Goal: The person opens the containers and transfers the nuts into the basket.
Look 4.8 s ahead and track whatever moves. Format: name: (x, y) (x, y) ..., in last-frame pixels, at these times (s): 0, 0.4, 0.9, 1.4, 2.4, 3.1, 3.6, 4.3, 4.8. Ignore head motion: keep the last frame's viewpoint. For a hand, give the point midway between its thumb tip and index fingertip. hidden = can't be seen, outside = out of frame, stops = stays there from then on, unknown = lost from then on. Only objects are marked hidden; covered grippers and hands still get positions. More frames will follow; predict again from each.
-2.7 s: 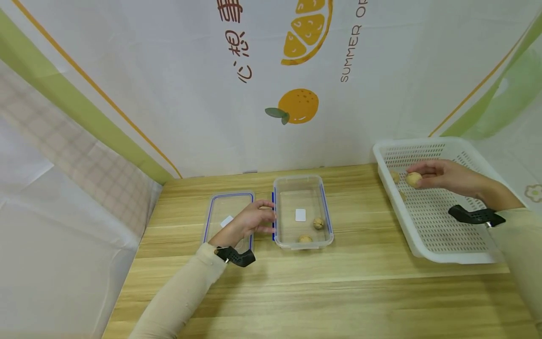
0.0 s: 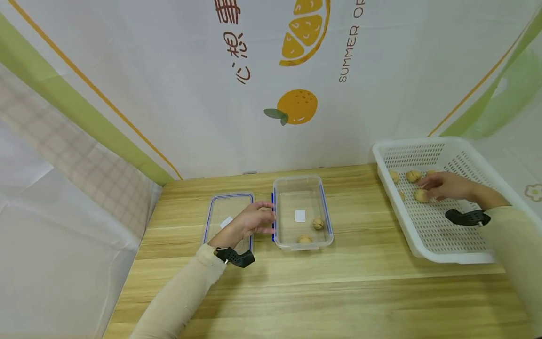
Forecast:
right hand: (418, 190) (427, 179) (426, 173) (415, 171) (375, 173) (347, 177) (332, 182) (303, 199) (293, 217)

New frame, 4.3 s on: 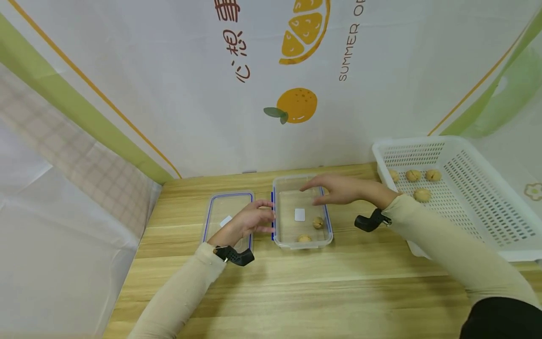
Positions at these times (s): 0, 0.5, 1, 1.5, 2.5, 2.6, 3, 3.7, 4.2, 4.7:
light brown walnut: (304, 240) (304, 240) (304, 240) (304, 240) (300, 239) (300, 239) (298, 232) (300, 214) (303, 194) (317, 185)
right hand: (302, 198) (293, 216) (294, 232) (296, 240) (296, 245) (296, 245) (295, 235) (295, 215) (297, 196) (311, 185)

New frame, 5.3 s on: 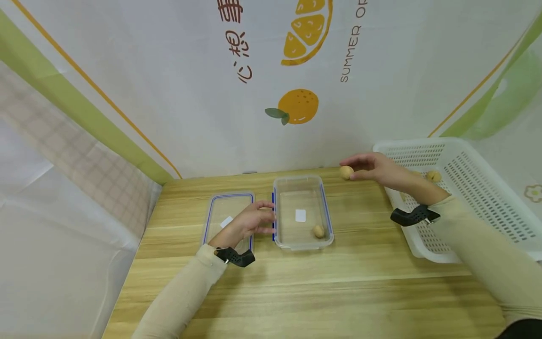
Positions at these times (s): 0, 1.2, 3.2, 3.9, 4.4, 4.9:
light brown walnut: (346, 171) (404, 167) hidden hidden (444, 194) (444, 194)
right hand: (341, 171) (400, 165) unknown

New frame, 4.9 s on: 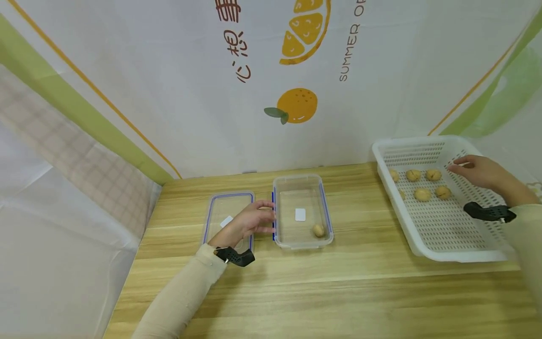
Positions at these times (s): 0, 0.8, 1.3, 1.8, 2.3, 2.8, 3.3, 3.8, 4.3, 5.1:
right hand: (451, 163) (420, 148) (393, 152) (370, 156) (339, 166) (315, 178) (298, 199) (299, 223) (306, 234) (313, 235)

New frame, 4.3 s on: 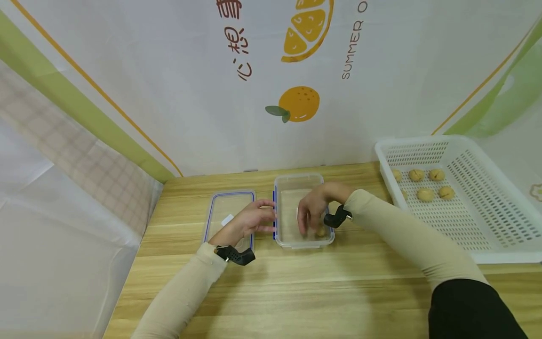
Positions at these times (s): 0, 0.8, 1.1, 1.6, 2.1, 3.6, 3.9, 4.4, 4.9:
light brown walnut: (320, 231) (319, 232) (320, 232) (320, 234) (313, 229) (327, 196) (341, 192) (361, 193) (387, 195)
right hand: (307, 233) (314, 235) (315, 236) (316, 238) (310, 232) (320, 199) (333, 195) (354, 195) (381, 196)

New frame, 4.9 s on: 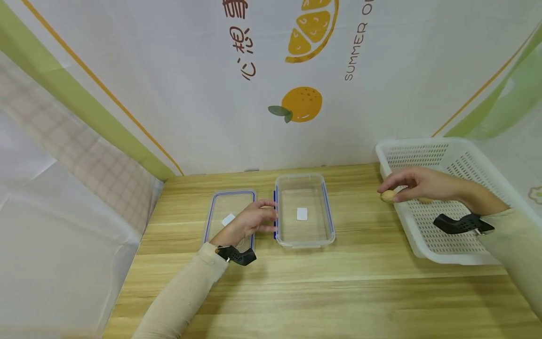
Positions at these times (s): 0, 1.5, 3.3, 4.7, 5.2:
light brown walnut: (389, 196) (416, 214) hidden hidden hidden
left hand: (273, 211) (274, 211) (273, 211) (259, 195) (246, 151)
right hand: (382, 197) (411, 216) unknown

